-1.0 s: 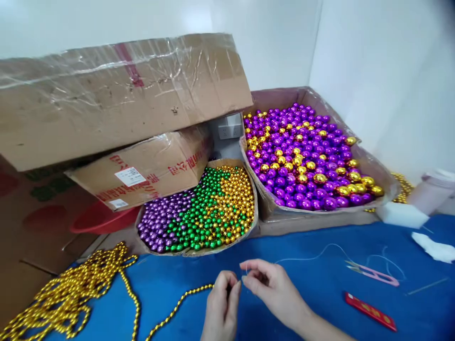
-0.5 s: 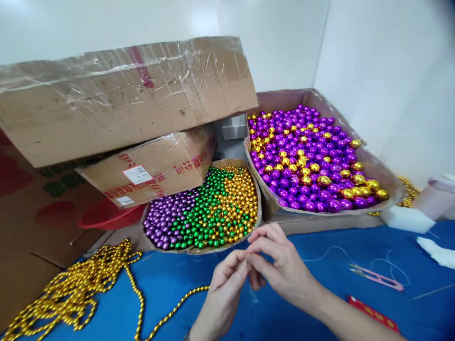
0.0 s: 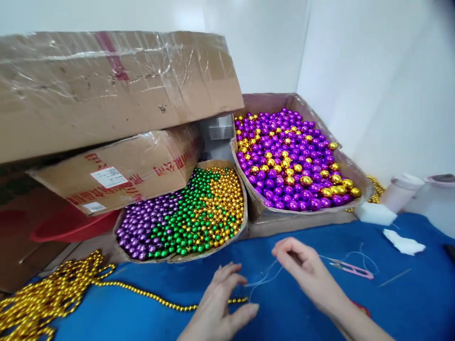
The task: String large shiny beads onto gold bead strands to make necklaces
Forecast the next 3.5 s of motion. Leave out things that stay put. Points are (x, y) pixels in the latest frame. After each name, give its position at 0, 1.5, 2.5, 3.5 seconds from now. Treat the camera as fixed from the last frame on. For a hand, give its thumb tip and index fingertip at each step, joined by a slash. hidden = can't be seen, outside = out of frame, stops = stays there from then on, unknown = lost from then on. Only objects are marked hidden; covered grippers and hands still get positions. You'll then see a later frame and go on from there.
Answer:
long gold bead strand: (53, 294) (52, 294) (33, 308) (34, 303)
left hand: (254, 305)/(253, 283) (249, 287)/(250, 296) (250, 290)/(248, 304) (250, 283)/(250, 297)
right hand: (276, 252)/(277, 260) (256, 281)/(248, 281) (256, 285)/(244, 275) (264, 261)/(256, 266)

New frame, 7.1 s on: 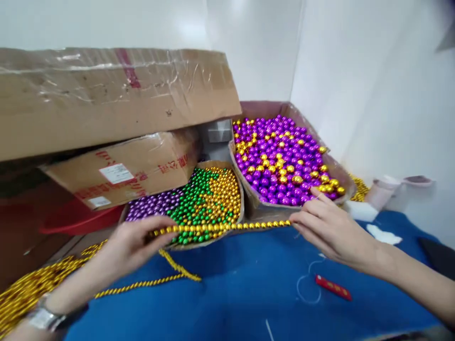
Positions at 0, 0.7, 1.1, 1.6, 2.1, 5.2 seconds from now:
long gold bead strand: (53, 279) (58, 297) (70, 293) (44, 310) (45, 308) hidden
pink thread snips: (337, 261) (337, 261) (337, 261) (337, 261) (337, 261) (257, 252)
right hand: (297, 225)/(291, 225) (277, 315)/(278, 329) (280, 329)/outside (279, 338)/outside (279, 338)/outside (254, 259)/(253, 250)

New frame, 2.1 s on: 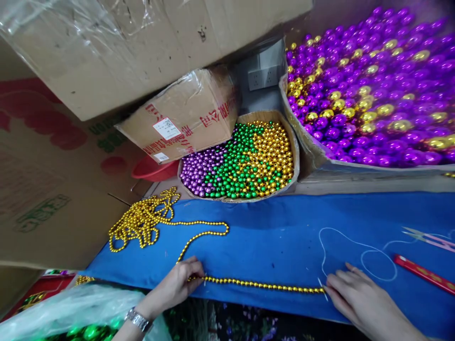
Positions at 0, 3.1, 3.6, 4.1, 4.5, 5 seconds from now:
long gold bead strand: (144, 222) hidden (186, 198) stops
short gold bead strand with thread: hidden (391, 199) (391, 199) (393, 213) (390, 213) (397, 213)
pink thread snips: (432, 240) (308, 210) (312, 219) (426, 314) outside outside
right hand: (329, 286)/(327, 292) (305, 217)/(303, 207) (314, 228)/(310, 222) unknown

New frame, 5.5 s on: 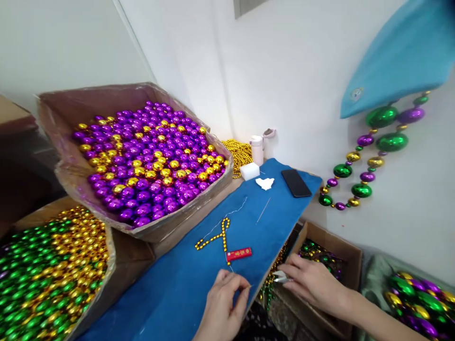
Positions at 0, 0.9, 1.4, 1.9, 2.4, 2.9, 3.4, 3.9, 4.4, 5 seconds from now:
short gold bead strand with thread: (220, 235) (219, 235) (213, 246) (204, 261) (201, 268) stops
pink thread snips: (283, 277) (268, 293) (255, 247) (255, 253) stops
long metal needle: (264, 209) (264, 209) (264, 209) (239, 245) (181, 328) (171, 340) outside outside outside outside
left hand: (248, 288)/(251, 297) (249, 298)/(255, 304) unknown
right hand: (286, 280)/(281, 275) (272, 298)/(278, 297) (259, 245)/(253, 235) (263, 220)/(261, 223) outside outside outside outside outside outside

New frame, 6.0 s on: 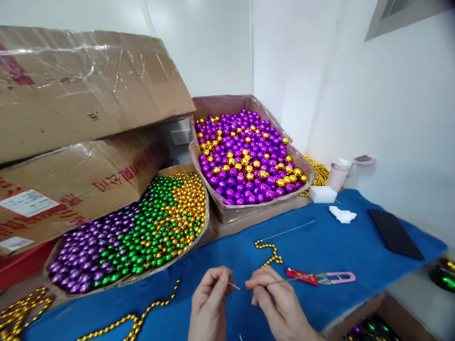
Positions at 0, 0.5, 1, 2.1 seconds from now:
short gold bead strand with thread: (273, 256) (268, 252) (291, 239) (241, 262)
long metal needle: (270, 283) (269, 181) outside (207, 193)
left hand: (230, 274)/(231, 278) (245, 256)/(241, 267) (251, 183)/(251, 191) (198, 283)/(200, 292)
right hand: (258, 288)/(246, 292) (264, 203)/(264, 214) (269, 60)/(254, 86) (221, 214)/(217, 218)

